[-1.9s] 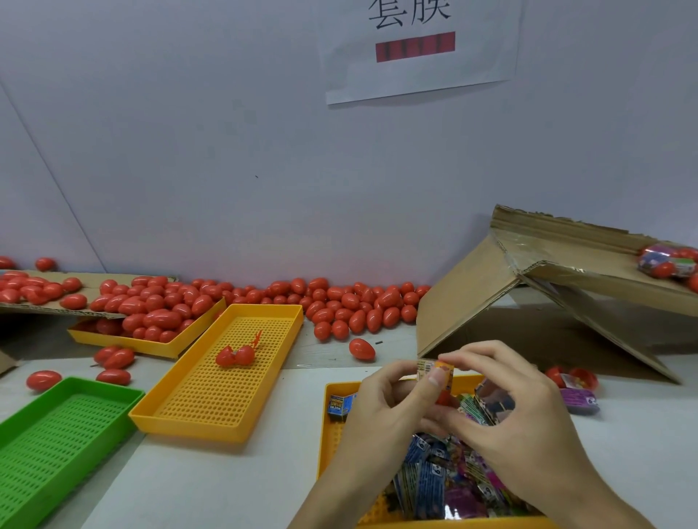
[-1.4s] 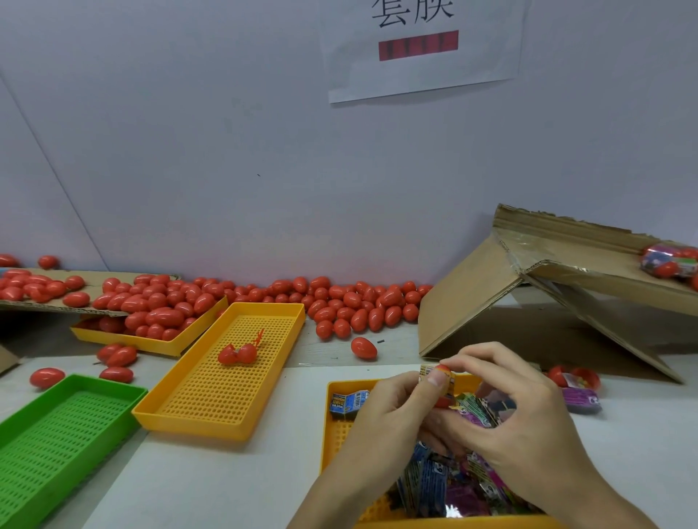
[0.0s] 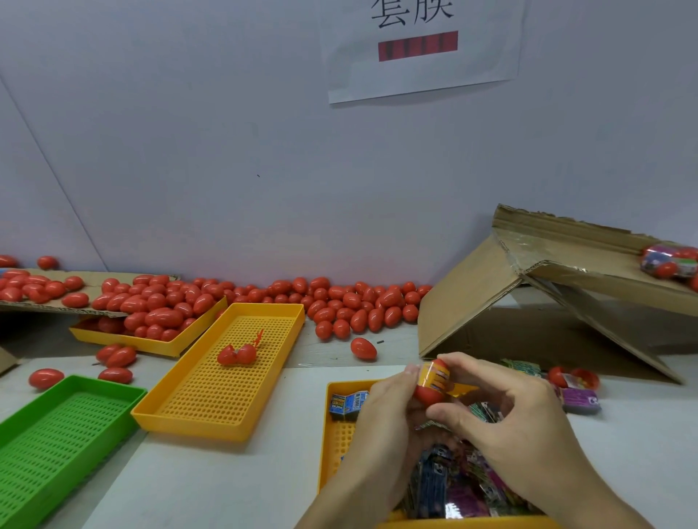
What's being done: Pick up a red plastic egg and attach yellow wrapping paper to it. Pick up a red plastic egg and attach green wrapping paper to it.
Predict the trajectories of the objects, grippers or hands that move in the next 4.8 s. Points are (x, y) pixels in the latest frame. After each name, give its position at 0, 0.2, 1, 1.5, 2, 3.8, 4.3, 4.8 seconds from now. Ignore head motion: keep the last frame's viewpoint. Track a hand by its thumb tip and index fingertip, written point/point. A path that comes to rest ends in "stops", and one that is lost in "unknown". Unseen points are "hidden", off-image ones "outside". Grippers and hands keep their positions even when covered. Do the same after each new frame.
red plastic egg: (432, 385) (401, 367) (400, 356) (442, 392) (439, 377) hidden hidden hidden
yellow wrapper sleeve: (434, 376) (401, 361) (400, 353) (443, 389) (439, 374) hidden hidden hidden
yellow tray full of red eggs: (152, 321) (152, 321) (152, 321) (152, 321) (152, 321) hidden hidden (206, 324)
yellow perforated tray with broken egg: (225, 368) (225, 368) (225, 368) (225, 368) (225, 368) (225, 368) (225, 368) (246, 390)
left hand: (421, 367)/(448, 379) (402, 366)/(437, 376) (386, 348)/(418, 357) (431, 367)/(463, 404) (428, 362)/(466, 382) unknown
right hand: (435, 420)/(429, 363) (454, 395)/(442, 346) (456, 382)/(443, 352) (448, 405)/(432, 363) (457, 388)/(440, 350) unknown

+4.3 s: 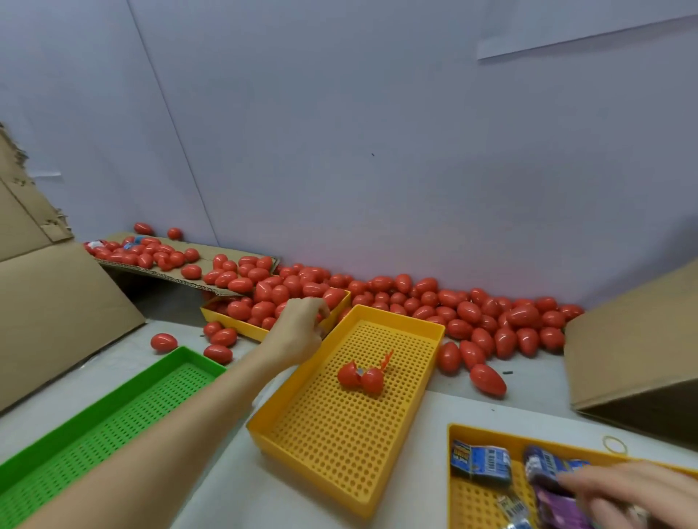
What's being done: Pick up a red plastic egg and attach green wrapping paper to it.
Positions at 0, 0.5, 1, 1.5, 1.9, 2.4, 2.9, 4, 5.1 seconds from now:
red plastic egg: (487, 381) (487, 381) (487, 381) (487, 381) (487, 381) (487, 381) (578, 392) (609, 477) (625, 522)
yellow perforated tray with broken egg: (354, 398) (354, 418) (379, 402) (393, 398) (394, 400) (379, 386) stops

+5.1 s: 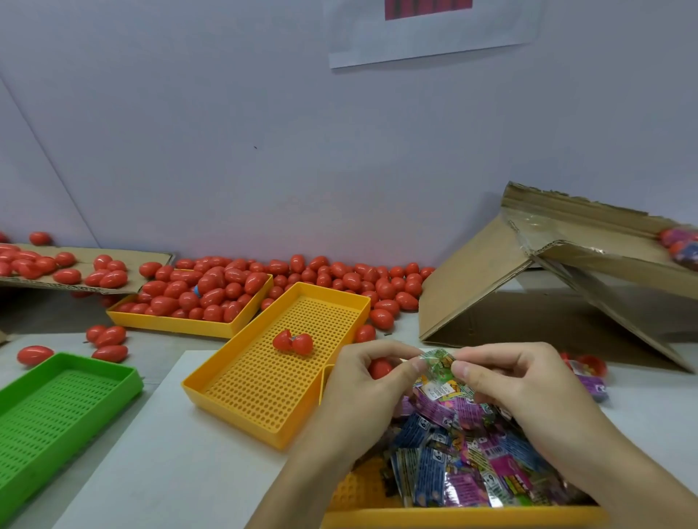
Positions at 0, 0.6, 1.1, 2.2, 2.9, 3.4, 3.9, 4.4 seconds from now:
red plastic egg: (381, 370) (395, 376) (384, 368) (394, 379) (390, 373) (420, 357) stops
green wrapper sleeve: (437, 364) (446, 369) (430, 362) (421, 378) (439, 356) (452, 340) (445, 348) (437, 353)
left hand: (427, 358)/(436, 364) (441, 363)/(441, 366) (421, 356)/(427, 362) (426, 363)/(419, 369) (425, 361)/(419, 358) (445, 365)/(426, 341) (445, 367)/(438, 342) (442, 379)/(426, 348)
right hand: (447, 366)/(440, 360) (453, 356)/(438, 380) (439, 364)/(422, 376) (425, 422)/(419, 392) (437, 394)/(443, 397) (464, 342)/(458, 347) (458, 344)/(451, 347) (446, 362)/(452, 337)

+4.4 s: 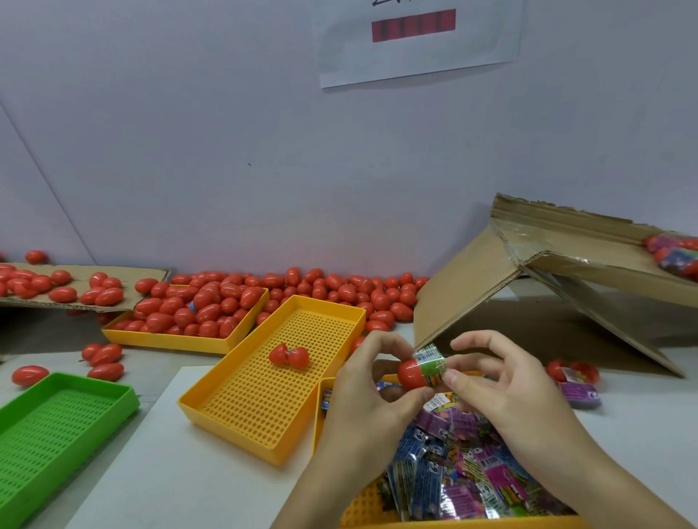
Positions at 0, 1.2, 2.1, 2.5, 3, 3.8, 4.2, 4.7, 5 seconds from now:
red plastic egg: (416, 373) (424, 385) (423, 379) (424, 383) (424, 387) (425, 373) (422, 365) (432, 357) (430, 362)
green wrapper sleeve: (430, 364) (444, 383) (443, 376) (442, 375) (443, 382) (443, 367) (424, 355) stops
left hand: (436, 391)/(419, 360) (445, 401)/(427, 349) (454, 399)/(428, 371) (456, 407)/(432, 373) (449, 408)/(443, 364) (440, 383)/(438, 357) (423, 355)/(422, 346) (434, 361)/(440, 344) (427, 361)/(423, 346)
right hand: (439, 373)/(445, 348) (449, 369)/(434, 360) (447, 382)/(436, 341) (443, 383)/(434, 344) (440, 390)/(430, 348) (433, 382)/(439, 340) (432, 385)/(438, 333) (428, 376)/(444, 330) (420, 394)/(427, 344)

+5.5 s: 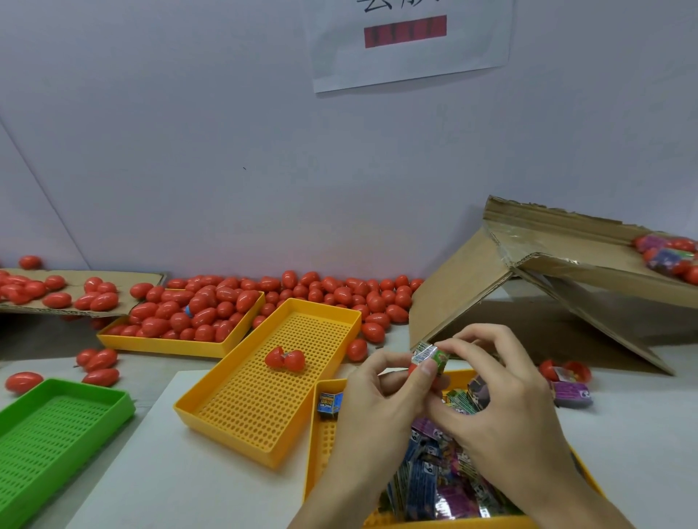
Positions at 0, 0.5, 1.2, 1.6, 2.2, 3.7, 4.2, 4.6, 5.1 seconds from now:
red plastic egg: (429, 365) (426, 373) (413, 384) (417, 383) (418, 394) (425, 386) (422, 381) (433, 372) (429, 378)
green wrapper sleeve: (429, 357) (427, 363) (406, 377) (410, 375) (424, 383) (425, 382) (422, 378) (436, 376) (429, 375)
left hand: (435, 364)/(426, 357) (426, 360)/(435, 356) (434, 364)/(437, 397) (443, 362)/(449, 413) (429, 357)/(450, 392) (406, 351)/(455, 375) (444, 374)/(453, 398) (421, 359)/(454, 365) (414, 360)/(445, 366)
right hand: (420, 390)/(431, 348) (422, 392)/(421, 353) (410, 406)/(406, 370) (415, 408)/(410, 371) (407, 415)/(403, 363) (416, 402)/(410, 356) (424, 401)/(415, 356) (423, 390)/(419, 349) (418, 396)/(417, 346)

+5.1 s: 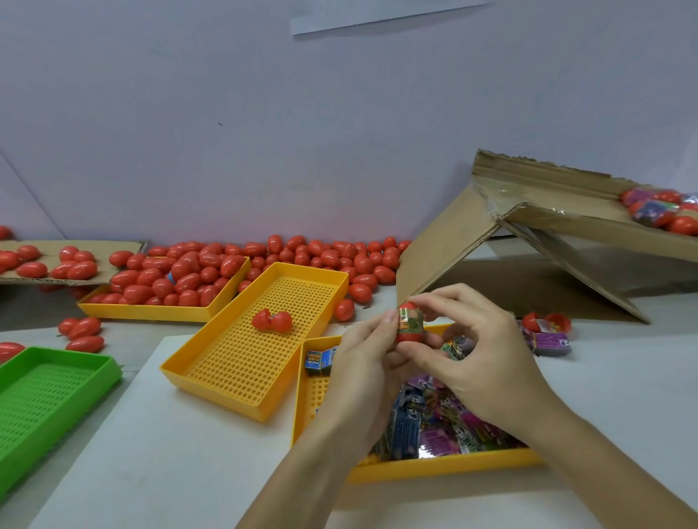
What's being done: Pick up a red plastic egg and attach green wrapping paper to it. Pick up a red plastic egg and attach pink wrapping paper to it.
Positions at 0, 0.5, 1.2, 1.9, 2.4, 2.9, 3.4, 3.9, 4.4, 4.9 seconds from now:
red plastic egg: (410, 324) (413, 315) (368, 305) (629, 188) stops
green wrapper sleeve: (410, 321) (413, 315) (368, 300) (623, 186) stops
red plastic egg: (345, 311) (345, 311) (345, 311) (345, 311) (369, 312) (399, 313) (406, 321) (408, 331) (378, 320) (353, 316)
left hand: (398, 312)/(429, 317) (403, 311)/(412, 304) (378, 291)/(365, 299) (334, 287)/(343, 286) (348, 302)/(341, 290) (393, 305)/(396, 292) (405, 318)/(407, 305) (429, 343)/(411, 313) (399, 326)/(375, 303) (374, 311)/(364, 299)
right hand: (401, 346)/(401, 299) (413, 330)/(402, 291) (424, 317)/(408, 287) (423, 325)/(405, 299) (419, 333)/(398, 310) (410, 335)/(406, 289) (414, 330)/(403, 295) (416, 330)/(406, 304) (430, 316)/(420, 295) (397, 368)/(391, 361)

